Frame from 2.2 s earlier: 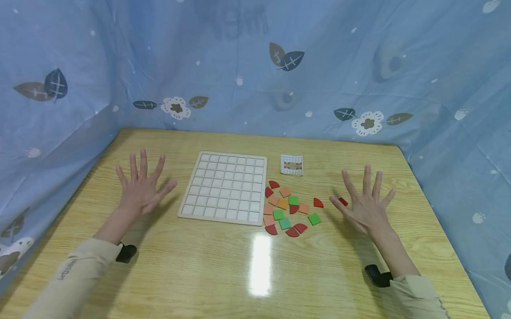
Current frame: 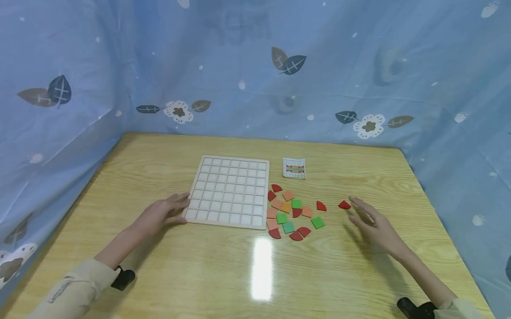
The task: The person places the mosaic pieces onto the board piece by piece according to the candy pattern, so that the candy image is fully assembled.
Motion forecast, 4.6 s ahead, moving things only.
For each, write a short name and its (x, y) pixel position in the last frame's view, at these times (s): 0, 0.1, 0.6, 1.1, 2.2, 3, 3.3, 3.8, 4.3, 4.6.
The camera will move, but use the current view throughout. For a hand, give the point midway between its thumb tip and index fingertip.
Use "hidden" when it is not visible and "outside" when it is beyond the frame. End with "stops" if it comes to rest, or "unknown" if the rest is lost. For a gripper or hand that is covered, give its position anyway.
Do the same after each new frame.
red quarter-circle tile: (344, 205) (344, 205) (344, 205) (343, 203) (339, 204) (339, 204) (329, 196) (304, 187) (281, 185) (271, 183)
right hand: (352, 210) (355, 208) (348, 205) (345, 207) (340, 206) (342, 205) (332, 197) (307, 188) (285, 186) (273, 183)

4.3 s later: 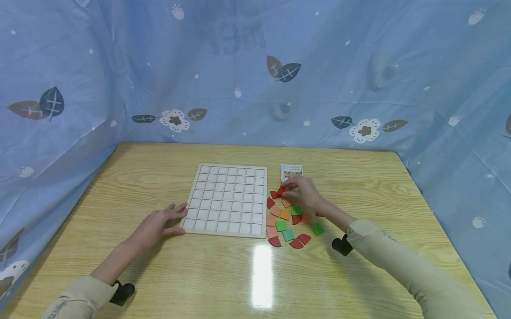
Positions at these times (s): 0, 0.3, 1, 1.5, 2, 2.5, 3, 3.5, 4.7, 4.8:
red quarter-circle tile: (280, 191) (270, 189) (261, 188) stops
right hand: (283, 192) (271, 190) (263, 188) (262, 188) (264, 187) (263, 188) (262, 189) (282, 185) (321, 217) (322, 219)

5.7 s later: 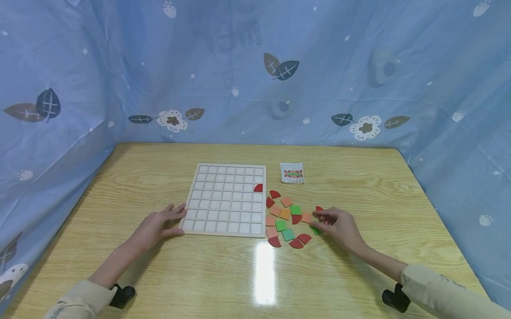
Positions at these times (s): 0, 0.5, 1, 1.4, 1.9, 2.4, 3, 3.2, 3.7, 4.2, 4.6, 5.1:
orange square tile: (307, 217) (307, 217) (311, 215) (312, 214) (292, 204) (276, 196) (263, 197) stops
right hand: (314, 222) (311, 220) (316, 218) (316, 218) (298, 209) (281, 199) (267, 198) (264, 199) stops

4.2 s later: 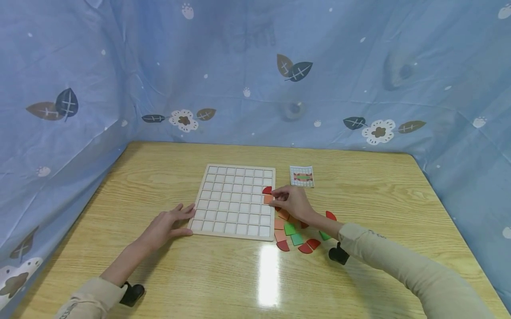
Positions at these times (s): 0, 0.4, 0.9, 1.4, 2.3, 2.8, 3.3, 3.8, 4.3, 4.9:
right hand: (271, 201) (273, 200) (270, 200) (270, 200) (289, 196) (328, 206) (342, 225) (339, 225) (334, 217) (332, 218)

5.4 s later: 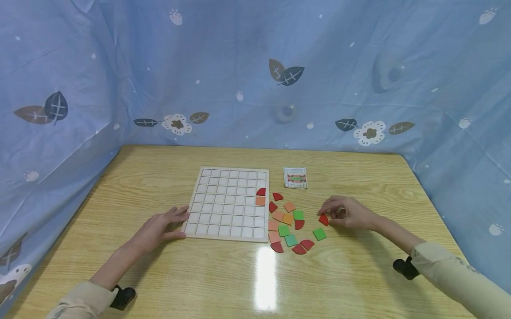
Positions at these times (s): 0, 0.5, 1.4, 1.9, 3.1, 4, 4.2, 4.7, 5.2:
red quarter-circle tile: (323, 220) (324, 220) (325, 218) (326, 221) (286, 217) (264, 212) (263, 212) stops
right hand: (326, 220) (325, 222) (325, 219) (325, 222) (287, 216) (265, 213) stops

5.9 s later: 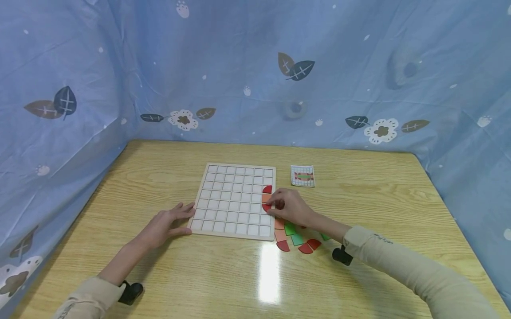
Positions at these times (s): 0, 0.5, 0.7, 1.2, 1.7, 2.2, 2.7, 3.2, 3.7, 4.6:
red quarter-circle tile: (314, 244) (314, 244) (314, 244) (314, 244) (314, 244) (316, 246) (316, 238) (306, 228) (285, 217) (257, 209)
right hand: (267, 211) (287, 207) (304, 208) (328, 225) (319, 244) (314, 248) (312, 242) (304, 232) (283, 221) (254, 214)

